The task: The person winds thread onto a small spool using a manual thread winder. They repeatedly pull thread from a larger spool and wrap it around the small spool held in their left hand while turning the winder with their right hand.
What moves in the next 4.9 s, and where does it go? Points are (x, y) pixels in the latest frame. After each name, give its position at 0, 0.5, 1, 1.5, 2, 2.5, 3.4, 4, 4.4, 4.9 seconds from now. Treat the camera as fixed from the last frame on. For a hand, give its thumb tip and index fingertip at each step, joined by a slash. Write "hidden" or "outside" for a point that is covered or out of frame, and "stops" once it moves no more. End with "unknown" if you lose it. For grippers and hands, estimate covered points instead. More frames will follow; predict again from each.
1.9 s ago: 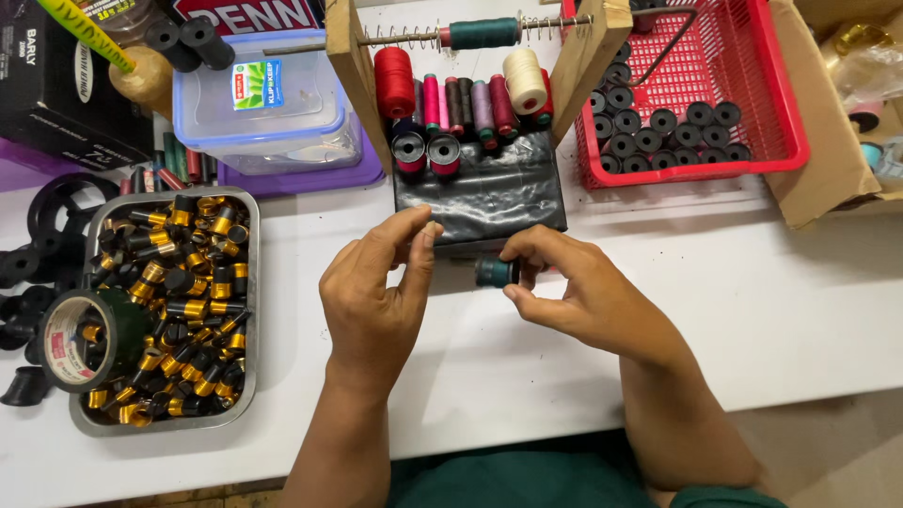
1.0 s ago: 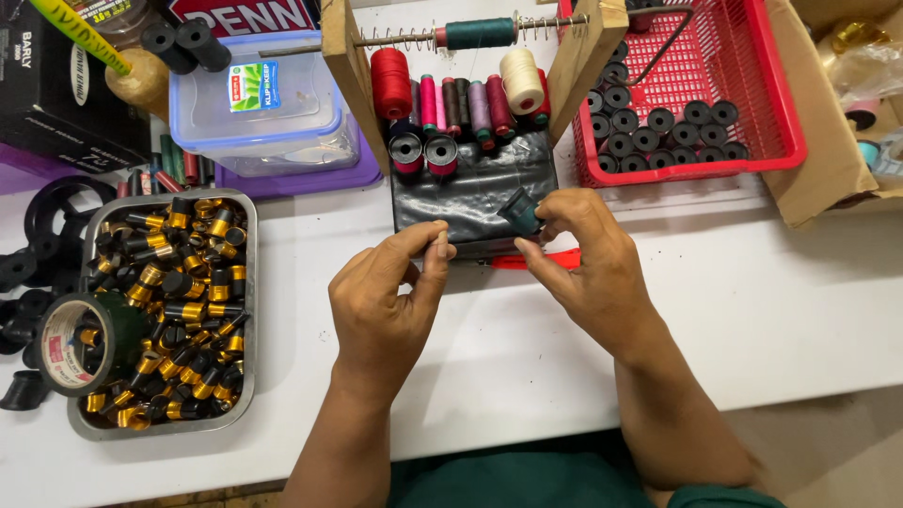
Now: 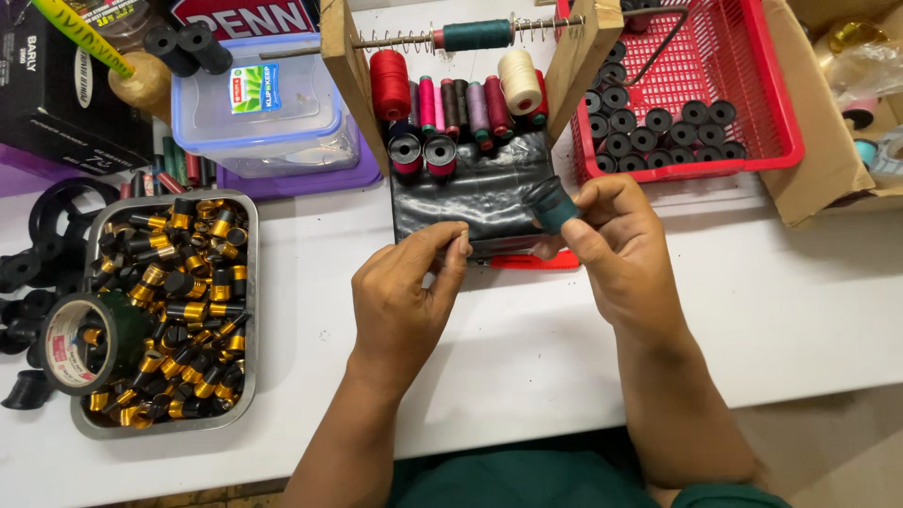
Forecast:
small black spool wound with teal thread: (552, 206) (548, 224) (553, 270) (526, 348) (489, 302) (503, 234) (523, 215) (541, 217) (543, 229) (547, 295)
left hand: (463, 239)/(466, 229) (469, 238)/(475, 231) (478, 246)/(489, 231) (433, 227)/(463, 204) (431, 236)/(419, 196) (433, 243)/(426, 217) (436, 243)/(441, 225) (463, 244)/(466, 230) (465, 243)/(471, 229) (464, 237)/(478, 212)
right hand: (570, 224)/(581, 203) (585, 230)/(557, 217) (594, 269)/(554, 247) (553, 335)/(515, 323) (508, 315)/(490, 285) (506, 259)/(514, 229) (520, 237)/(545, 217) (555, 236)/(571, 217) (575, 237)/(555, 222) (587, 297)/(545, 269)

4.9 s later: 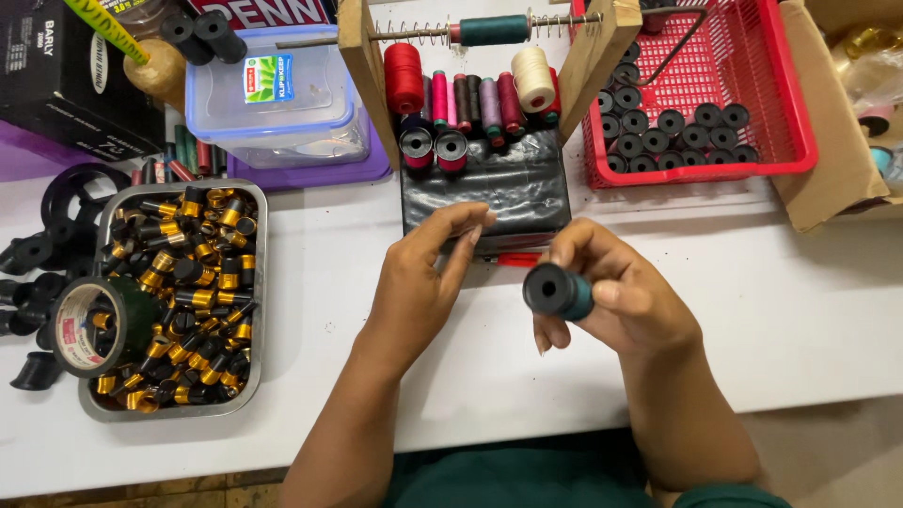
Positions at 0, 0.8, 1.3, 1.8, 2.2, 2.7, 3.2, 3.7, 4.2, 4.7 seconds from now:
small black spool wound with teal thread: (557, 292) (507, 248) (527, 222) (546, 210) (550, 212) (539, 235) (532, 250) (516, 255) stops
left hand: (475, 232)/(490, 208) (436, 227)/(426, 193) (442, 235)/(446, 210) (458, 235)/(463, 217) (468, 237)/(474, 221) (481, 243)/(484, 227) (513, 285)/(504, 226) (516, 274)/(516, 229) (505, 264)/(511, 244) (497, 249)/(515, 235)
right hand: (598, 294)/(556, 266) (512, 273)/(517, 238) (526, 245)/(547, 224) (536, 235)/(571, 216) (561, 236)/(581, 214) (576, 238)/(547, 224) (572, 241)/(533, 231) (559, 247)/(531, 230) (532, 282)/(532, 232) (529, 274)/(518, 235)

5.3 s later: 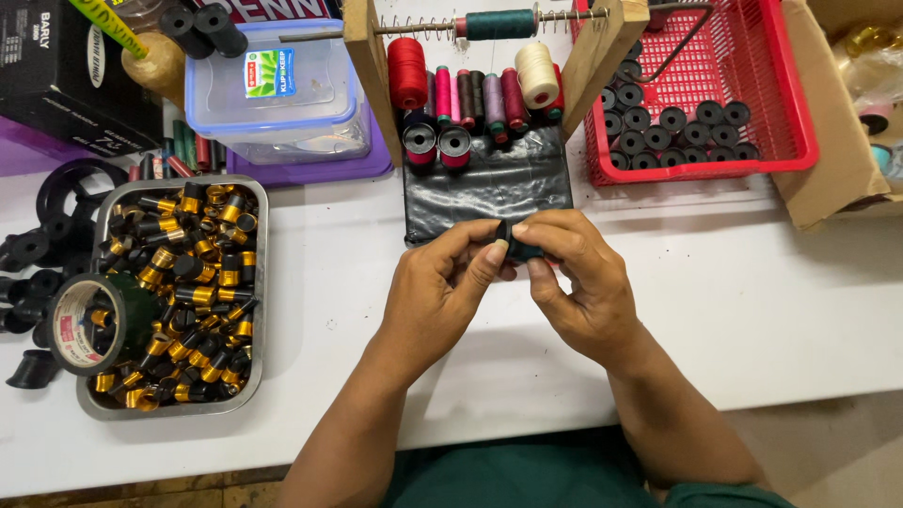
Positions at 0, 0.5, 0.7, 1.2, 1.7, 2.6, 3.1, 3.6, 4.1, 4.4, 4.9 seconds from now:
small black spool wound with teal thread: (519, 244) (528, 240) (526, 242) (524, 246) (521, 247) (535, 239) (528, 240) (539, 235) (534, 240) (529, 240) (540, 235)
left hand: (506, 246)/(517, 228) (501, 245)/(514, 222) (508, 251)/(513, 222) (505, 248)/(509, 234) (505, 245)/(509, 237) (515, 250)/(518, 218) (508, 251)/(511, 225) (515, 253)/(520, 224) (515, 253)/(516, 234) (509, 248)/(507, 244) (521, 259)/(514, 236)
right hand: (538, 258)/(521, 226) (550, 245)/(526, 217) (553, 244)/(528, 220) (530, 264)/(523, 227) (519, 264)/(520, 223) (544, 254)/(534, 224) (539, 253)/(530, 222) (546, 248)/(537, 215) (554, 248)/(539, 223) (543, 257)/(532, 222) (555, 246)/(544, 221)

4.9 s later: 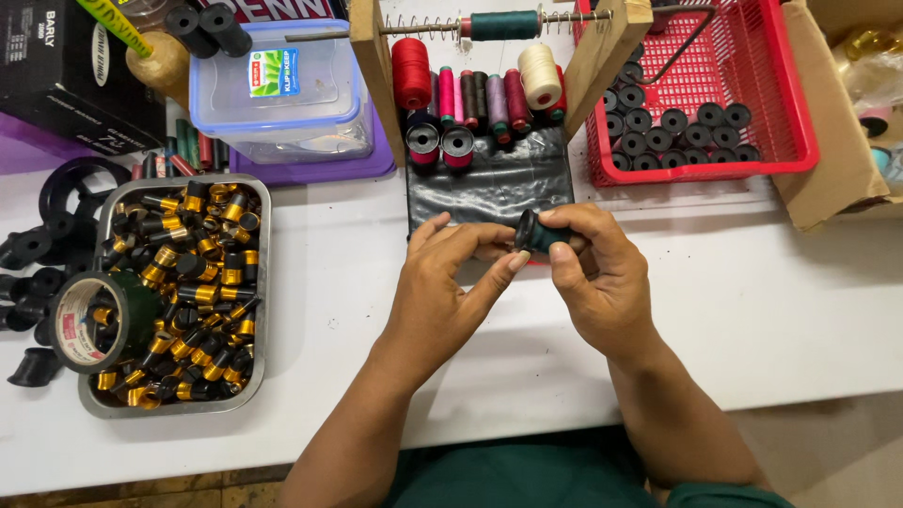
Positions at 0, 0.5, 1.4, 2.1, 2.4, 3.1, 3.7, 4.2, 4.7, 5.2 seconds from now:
left hand: (523, 258)/(517, 236) (527, 264)/(525, 221) stops

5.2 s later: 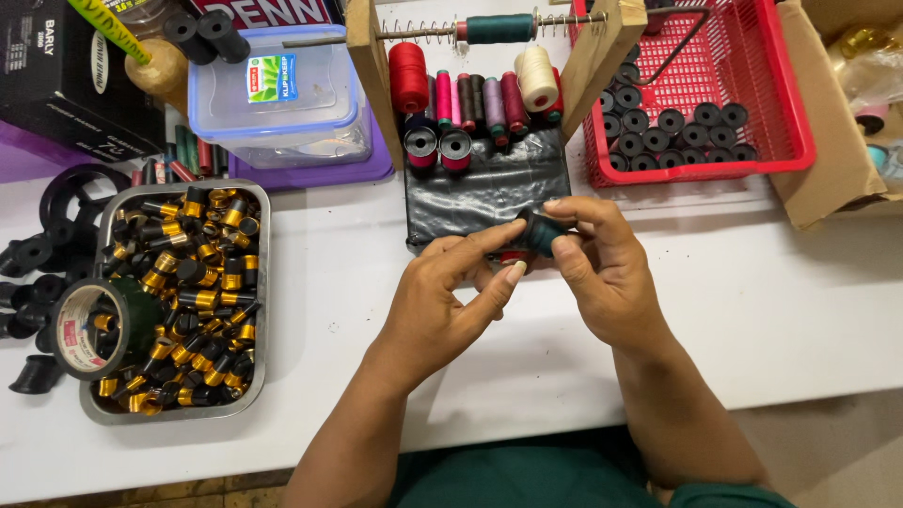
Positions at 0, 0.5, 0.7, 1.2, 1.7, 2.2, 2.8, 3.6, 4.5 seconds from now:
small black spool wound with teal thread: (545, 233) (540, 233) (540, 230) (543, 231) (543, 228) (543, 225) (546, 226) (546, 227) (547, 214)
right hand: (560, 240)/(546, 208) (547, 251)/(544, 218) (556, 243)/(550, 208) (566, 236)/(544, 210) (549, 248)/(548, 215) (556, 238)/(545, 209) (558, 244)/(555, 201) (559, 239)/(549, 195) (552, 224)/(541, 193)

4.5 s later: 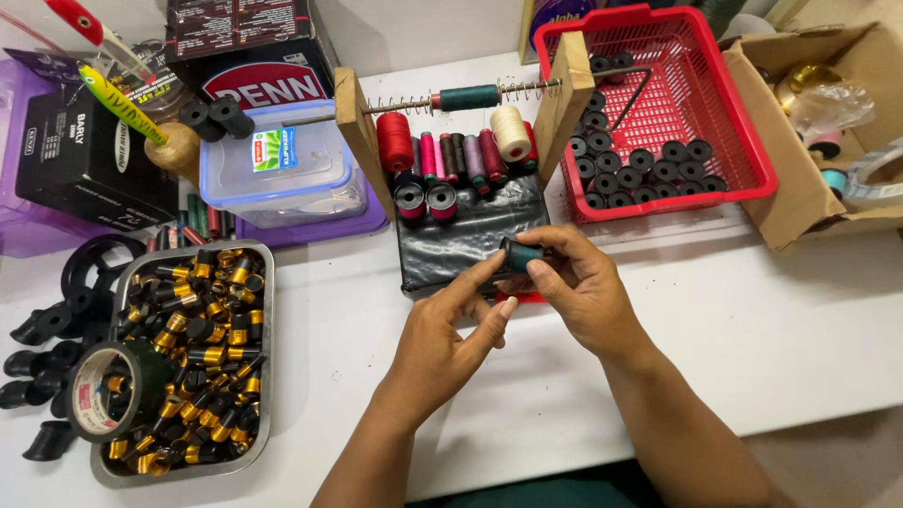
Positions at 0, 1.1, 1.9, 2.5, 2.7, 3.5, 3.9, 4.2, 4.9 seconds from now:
small black spool wound with teal thread: (522, 255) (548, 247) (565, 239) (558, 237) (558, 236) (559, 236) (556, 244) (550, 253) (530, 344)
left hand: (511, 310)/(507, 252) (505, 309)/(503, 262) (505, 304)/(510, 289) (509, 307)/(517, 298) (508, 307)/(516, 298) (514, 307)/(521, 296) (507, 301)/(515, 293) (504, 297)/(514, 288) (460, 273)/(470, 253)
right hand: (529, 263)/(518, 236) (556, 252)/(546, 223) (580, 241)/(567, 215) (579, 226)/(561, 214) (581, 224)/(562, 213) (581, 227)/(563, 212) (579, 236)/(561, 220) (575, 246)/(557, 229) (552, 330)/(526, 319)

